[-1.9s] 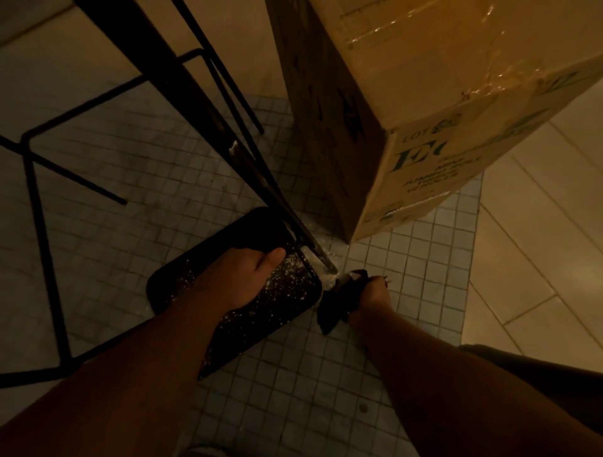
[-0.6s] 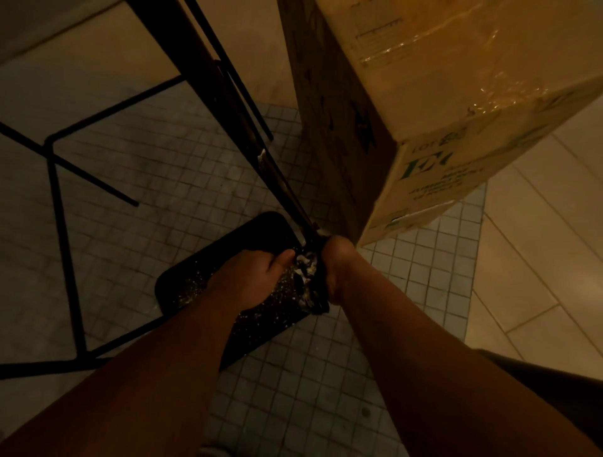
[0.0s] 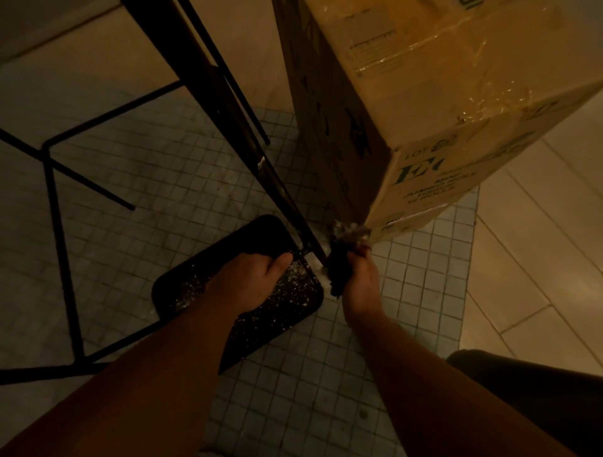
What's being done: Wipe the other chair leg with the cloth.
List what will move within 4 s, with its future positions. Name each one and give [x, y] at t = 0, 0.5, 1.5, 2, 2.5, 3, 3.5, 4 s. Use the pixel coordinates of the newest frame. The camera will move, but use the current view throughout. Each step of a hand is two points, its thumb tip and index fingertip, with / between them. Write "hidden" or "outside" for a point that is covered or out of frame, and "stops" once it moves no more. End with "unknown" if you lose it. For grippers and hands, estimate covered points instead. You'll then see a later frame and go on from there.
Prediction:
dark patterned cloth: [343, 256] [311, 234] [330, 246] [304, 231] [294, 234] [343, 286] [278, 257] [304, 280]
left hand: [289, 253]/[270, 282] [282, 249]/[270, 283] [281, 250]/[272, 280] [283, 248]/[268, 283] [282, 249]/[270, 282] [282, 248]/[271, 281] [249, 265]/[256, 270] [271, 252]/[267, 276]
right hand: [347, 249]/[334, 240] [328, 221]/[312, 216] [341, 227]/[321, 231] [298, 214]/[291, 224] [295, 240]/[289, 244] [363, 261]/[332, 268] [288, 248]/[282, 248] [314, 265]/[308, 256]

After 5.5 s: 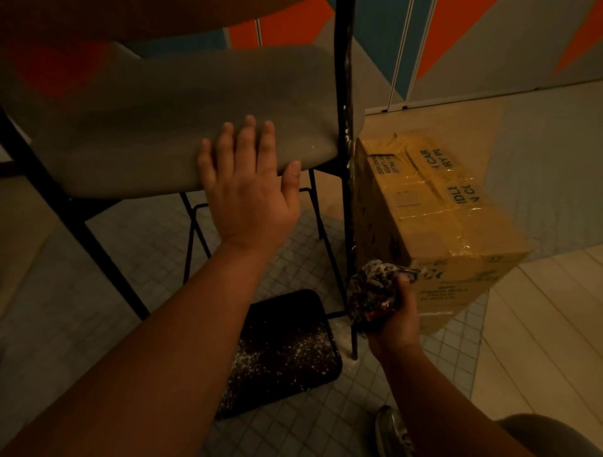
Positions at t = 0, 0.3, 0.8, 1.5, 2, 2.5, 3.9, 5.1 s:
dark patterned cloth: [376, 294] [394, 290] [342, 270] [342, 290] [331, 230] [343, 211] [336, 267] [332, 225]
right hand: [399, 276]/[380, 270] [408, 279]/[404, 269] [337, 265]/[342, 259] [335, 276]/[340, 273] [338, 213]/[341, 207] [366, 174]/[345, 183] [337, 252]/[338, 244] [335, 203]/[337, 205]

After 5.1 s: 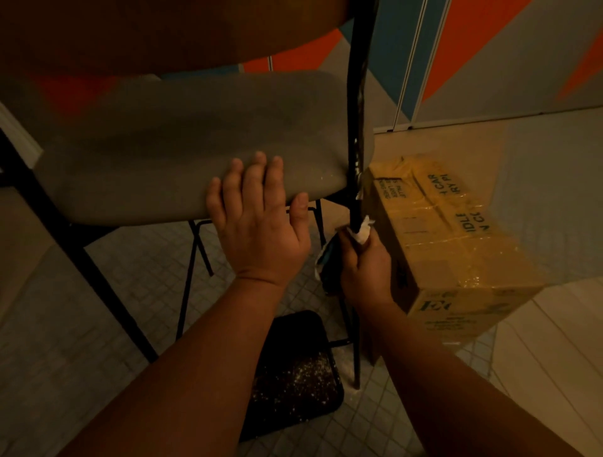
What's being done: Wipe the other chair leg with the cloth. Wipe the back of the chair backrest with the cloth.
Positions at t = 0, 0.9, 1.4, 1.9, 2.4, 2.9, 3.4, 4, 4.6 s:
dark patterned cloth: [337, 254] [336, 209] [349, 208] [345, 194] [365, 201] [377, 182] [395, 132] [330, 134] [359, 128]
left hand: [297, 188]/[270, 158] [294, 191]/[268, 162] [293, 191]/[268, 162] [294, 192]/[268, 163] [295, 196]/[271, 160] outside unknown
right hand: [340, 233]/[343, 234] [340, 183]/[348, 186] [374, 167]/[356, 183] [357, 153]/[356, 170] [386, 162]/[388, 161] [400, 149]/[392, 156] [429, 97]/[421, 85] [335, 108]/[344, 104] [404, 80]/[376, 100]

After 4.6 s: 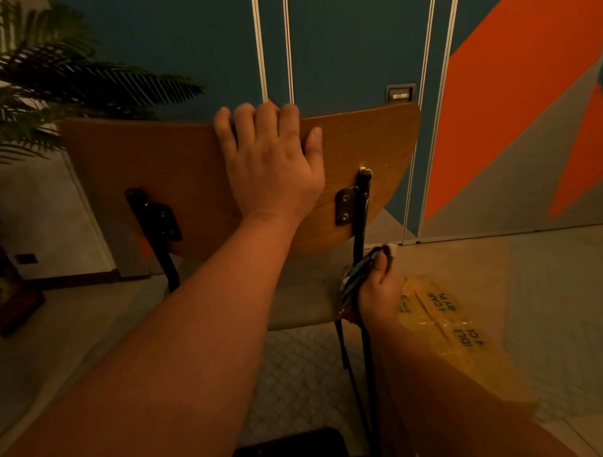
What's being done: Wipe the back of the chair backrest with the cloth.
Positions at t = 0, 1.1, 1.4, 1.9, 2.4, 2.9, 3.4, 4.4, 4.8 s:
dark patterned cloth: [362, 277] [355, 308] [346, 258] [350, 294] [359, 316] [363, 262] [354, 173] [353, 185] [353, 187]
right hand: [384, 255]/[371, 260] [356, 297]/[365, 289] [348, 246]/[355, 235] [354, 295]/[362, 283] [357, 310]/[369, 300] [367, 255]/[368, 249] [363, 157]/[379, 152] [349, 188]/[360, 162] [351, 185]/[360, 163]

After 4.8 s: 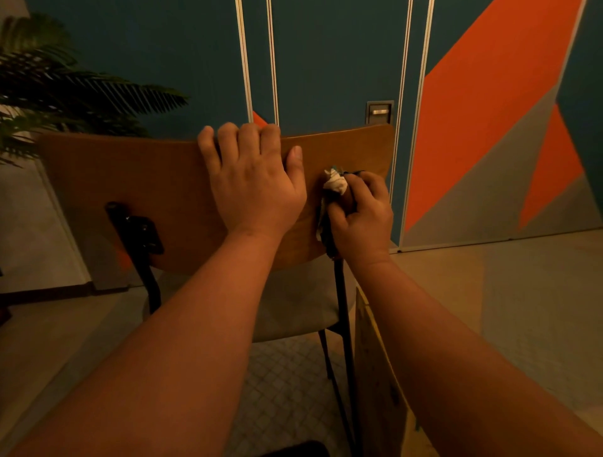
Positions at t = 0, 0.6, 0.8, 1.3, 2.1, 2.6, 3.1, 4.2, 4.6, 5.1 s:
dark patterned cloth: [333, 202] [347, 242] [345, 206] [332, 202] [340, 201] [337, 221] [332, 192] [335, 215] stops
right hand: [331, 199]/[340, 179] [359, 223]/[350, 231] [354, 188]/[354, 186] [328, 199]/[334, 181] [331, 196]/[342, 181] [344, 197]/[353, 193] [332, 184]/[347, 176] [337, 188]/[345, 181] [335, 190]/[343, 186] [338, 190]/[344, 186]

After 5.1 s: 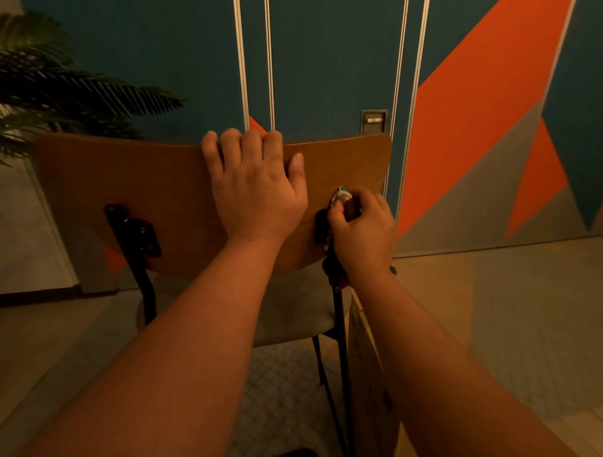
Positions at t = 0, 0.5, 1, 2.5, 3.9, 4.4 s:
dark patterned cloth: [336, 224] [326, 226] [328, 228] [327, 250] [335, 222] [335, 250]
right hand: [338, 197]/[343, 192] [345, 185]/[344, 203] [332, 190]/[341, 198] [337, 212]/[344, 210] [333, 200]/[344, 207] [342, 229]/[345, 217]

